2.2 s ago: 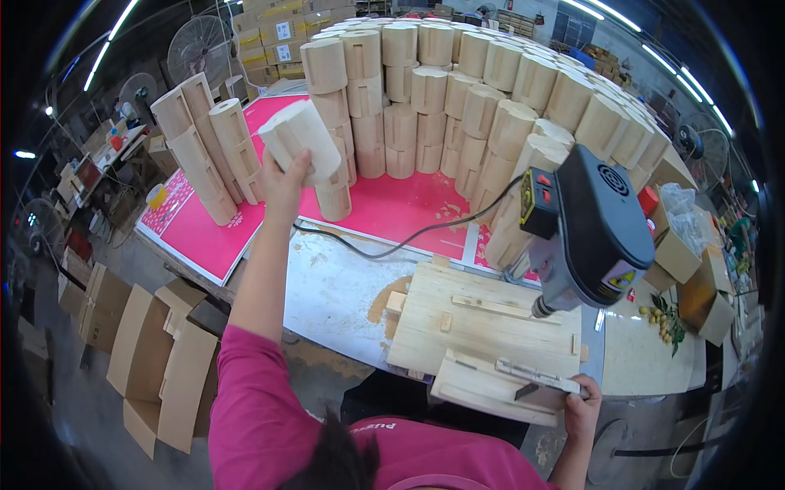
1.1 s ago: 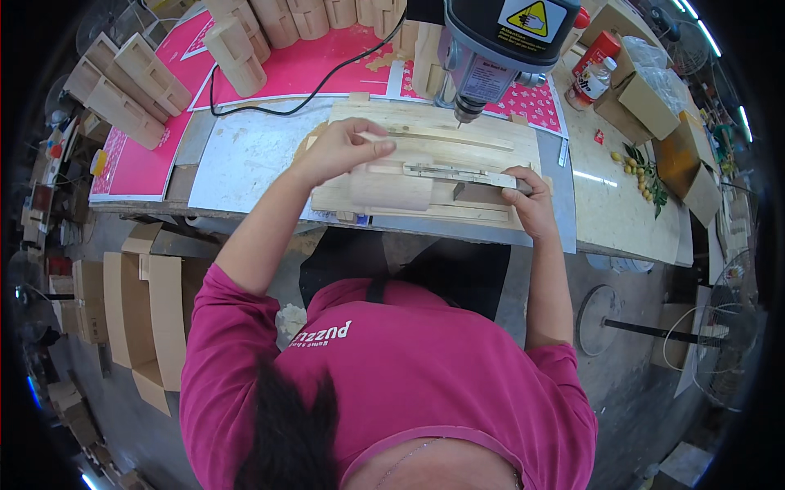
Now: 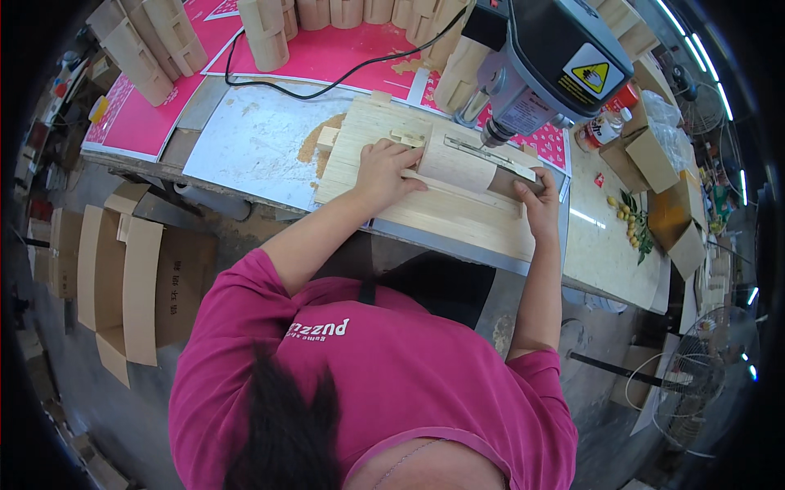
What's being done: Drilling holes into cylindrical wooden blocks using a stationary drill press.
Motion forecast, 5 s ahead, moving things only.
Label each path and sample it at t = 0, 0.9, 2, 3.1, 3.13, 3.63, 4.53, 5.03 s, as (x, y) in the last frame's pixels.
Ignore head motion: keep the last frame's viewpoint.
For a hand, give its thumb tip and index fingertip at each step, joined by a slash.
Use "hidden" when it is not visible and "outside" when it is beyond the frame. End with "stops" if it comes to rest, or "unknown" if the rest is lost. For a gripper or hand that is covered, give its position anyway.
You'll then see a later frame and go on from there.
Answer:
slotted cylindrical wooden block: (459, 160) (453, 161) (473, 168) (473, 167) (474, 167) (457, 183) (421, 220) (453, 199)
wooden jig with metal guide arm: (481, 179) (480, 178) (498, 185) (498, 185) (498, 185) (485, 201) (454, 243) (482, 218)
left hand: (420, 187)/(421, 152) (413, 187)/(417, 157) (436, 193)/(439, 163) (437, 192)/(441, 162) (439, 192)/(441, 163) (420, 204)/(420, 182) (386, 206)/(384, 209) (412, 227)/(418, 191)
right hand: (515, 182)/(527, 172) (635, 79)/(625, 77) (613, 49)/(607, 59) (631, 77)/(619, 85) (628, 68)/(615, 77) (519, 208)/(526, 194) (497, 251)/(502, 236) (511, 222)/(520, 208)

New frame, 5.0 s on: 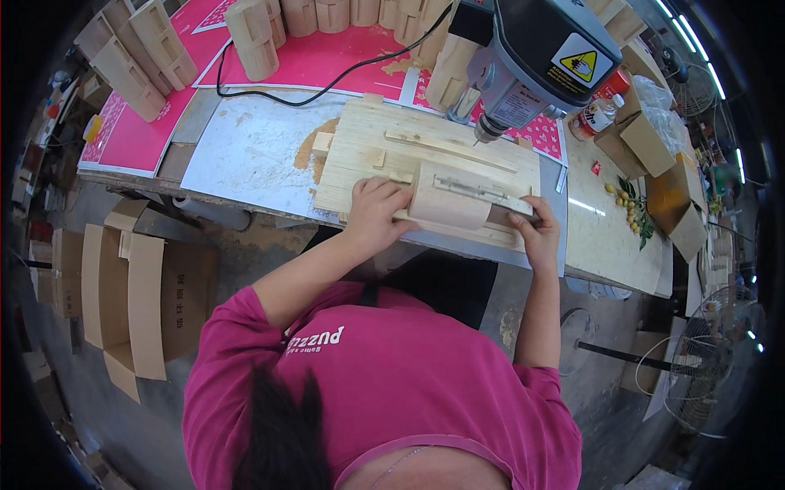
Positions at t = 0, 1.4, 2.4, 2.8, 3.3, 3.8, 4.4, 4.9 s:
slotted cylindrical wooden block: (451, 197) (445, 158) (468, 164) (468, 169) (444, 163) (441, 162) (338, 193) (373, 216)
wooden jig with metal guide arm: (481, 214) (474, 175) (495, 180) (497, 182) (471, 180) (480, 173) (463, 253) (453, 243)
drill press feed lever with red knob: (616, 82) (565, 159) (615, 87) (559, 167) (590, 148) (617, 76) stops
left hand: (412, 227)/(416, 191) (407, 188)/(408, 161) (432, 193)/(432, 168) (430, 193)/(427, 170) (422, 189)/(420, 172) (419, 186)/(413, 172) (310, 168)/(308, 181) (344, 186)/(338, 206)
right hand: (510, 216)/(518, 202) (571, 164)/(564, 159) (612, 73)/(607, 79) (546, 175)/(546, 163) (566, 132)/(563, 139) (553, 109)/(552, 97) (507, 245)/(507, 239) (508, 249)/(512, 230)

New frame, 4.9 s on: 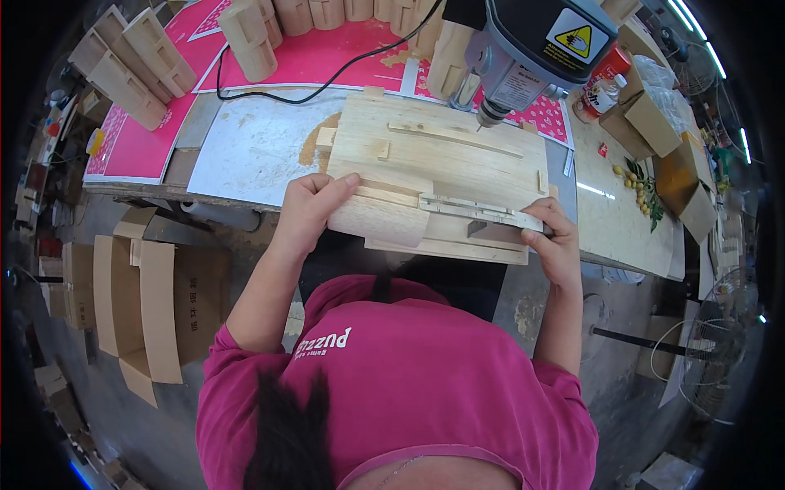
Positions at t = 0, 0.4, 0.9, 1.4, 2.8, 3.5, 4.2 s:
slotted cylindrical wooden block: (380, 207) (445, 193) (463, 148) (453, 146) (479, 150) stops
wooden jig with metal guide arm: (462, 230) (479, 210) (492, 163) (484, 159) (507, 165) stops
drill press feed lever with red knob: (612, 58) (612, 58) (612, 58) (612, 58) (623, 65) (552, 146) (613, 61)
left hand: (350, 178)/(345, 199) (421, 219)/(417, 187) (427, 180)/(427, 143) (413, 178)/(416, 143) (444, 180)/(445, 147) stops
right hand: (519, 235)/(521, 215) (509, 216)/(513, 198) (520, 167)/(526, 150) (632, 51)/(628, 37) (605, 26)/(599, 26) (547, 157)/(537, 153) (592, 70)/(585, 59)

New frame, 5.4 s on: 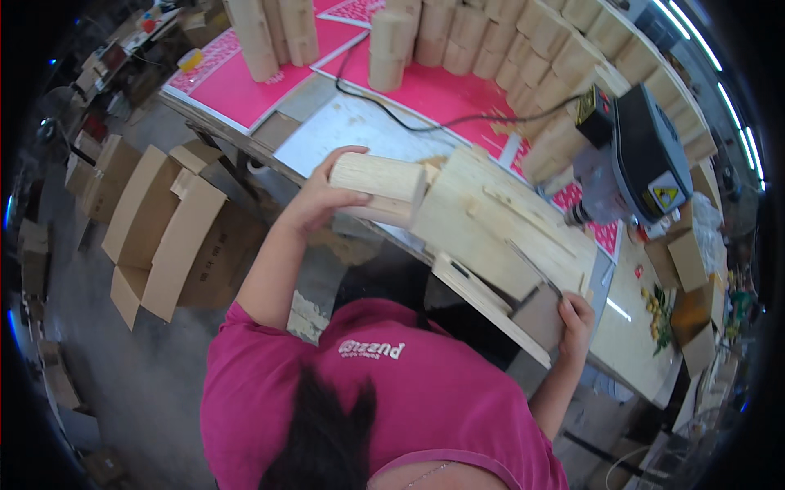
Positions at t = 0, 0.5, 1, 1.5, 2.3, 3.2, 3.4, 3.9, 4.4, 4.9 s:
slotted cylindrical wooden block: (378, 189) (317, 132) (306, 100) outside outside outside stops
slotted cylindrical wooden block: (391, 33) (391, 33) (391, 33) (391, 33) (391, 33) (391, 33) (391, 33) (380, 35) (453, 194) (465, 238)
wooden jig with metal guide arm: (509, 305) (517, 310) (520, 317) (512, 327) (520, 328) (516, 334) (510, 330) (503, 318) (528, 279) (523, 280)
left hand: (368, 206)/(367, 152) (316, 139)/(305, 96) (314, 108)/(286, 95) outside outside outside outside (388, 43)/(359, 27) (465, 176)/(470, 160) (485, 233)/(488, 220)
right hand: (560, 302)/(559, 295) (566, 311)/(566, 306) (562, 323)/(560, 317) (550, 330)/(548, 323) (551, 328)/(549, 324) (549, 331)/(548, 327) (549, 330)/(548, 329) (538, 323)/(542, 318) (566, 305)/(572, 293) (557, 294)/(563, 282)

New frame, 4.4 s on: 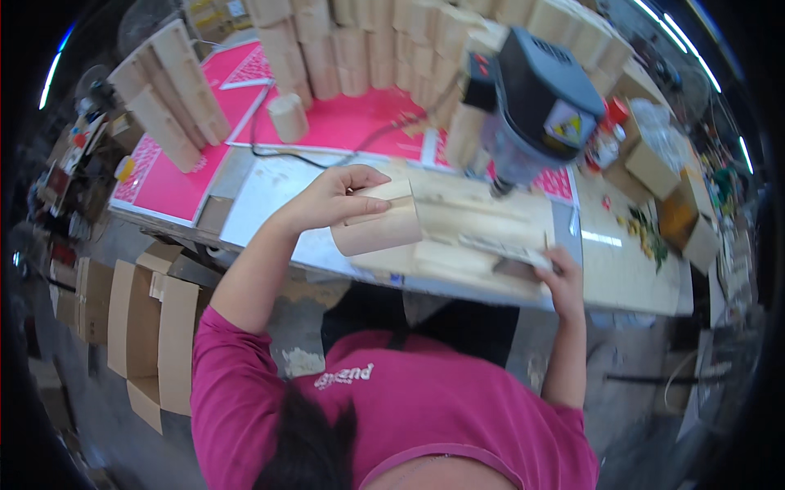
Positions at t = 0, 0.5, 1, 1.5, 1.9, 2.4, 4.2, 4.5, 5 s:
slotted cylindrical wooden block: (377, 217) (410, 249) (415, 249) (455, 257) (462, 255) (476, 214) (467, 218) (488, 224) (487, 220)
wooden jig with metal guide arm: (491, 263) (485, 267) (484, 265) (483, 268) (490, 269) (500, 229) (494, 228) (512, 236) (514, 231)
drill press feed lever with red knob: (614, 111) (614, 111) (614, 111) (614, 111) (614, 111) (614, 111) (602, 158) (608, 118) (565, 214)
left hand: (380, 196)/(384, 178) (427, 238)/(429, 224) (432, 186)/(432, 197) (417, 177)/(444, 185) (425, 261)/(419, 239) (448, 244)/(445, 211) (437, 245)/(436, 221) (459, 251)/(458, 226) (458, 246)/(459, 220)
right hand: (537, 274)/(540, 260) (524, 267)/(527, 253) (524, 266)/(526, 255) (509, 272)/(512, 256) (524, 276)/(538, 258) (532, 233)/(545, 218) (597, 147)/(594, 164) (597, 99)/(594, 113) (554, 219)/(551, 215)

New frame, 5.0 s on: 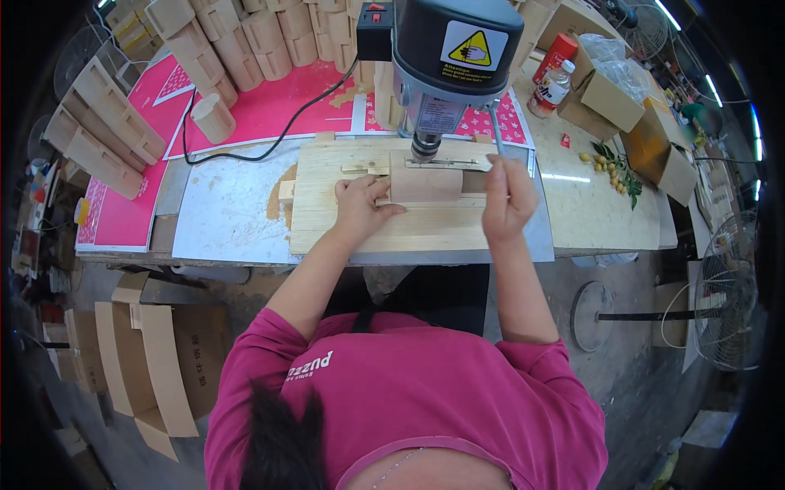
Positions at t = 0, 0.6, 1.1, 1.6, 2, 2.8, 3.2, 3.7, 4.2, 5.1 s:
slotted cylindrical wooden block: (426, 178) (424, 178) (417, 189) (335, 227) (354, 231) (416, 207) (403, 177) (402, 180) (403, 183) (426, 180)
wooden jig with metal guide arm: (457, 184) (454, 186) (449, 196) (437, 233) (444, 242) (450, 219) (433, 185) (434, 187) (435, 189) (456, 188)
drill press feed lever with red knob: (502, 157) (536, 42) (530, 35) (530, 35) (530, 35) (530, 35) (530, 35) (526, 30) (508, 143) (528, 26)
left hand: (399, 212)/(395, 184) (402, 213)/(394, 189) (395, 217)/(382, 202) (305, 203)/(310, 219) (325, 205)/(333, 222) (392, 246)/(378, 204) (383, 215)/(371, 177) (379, 215)/(371, 181) (379, 216)/(371, 183) (403, 215)/(394, 182)
right hand: (492, 164)/(489, 159) (520, 27)/(521, 41) (485, 196)/(488, 182) (495, 230)/(496, 216) (502, 243)/(503, 230) (486, 215)/(488, 202) (468, 177)/(471, 163) (526, 32)/(525, 20) (527, 148)/(516, 148) (517, 10)/(517, 25)

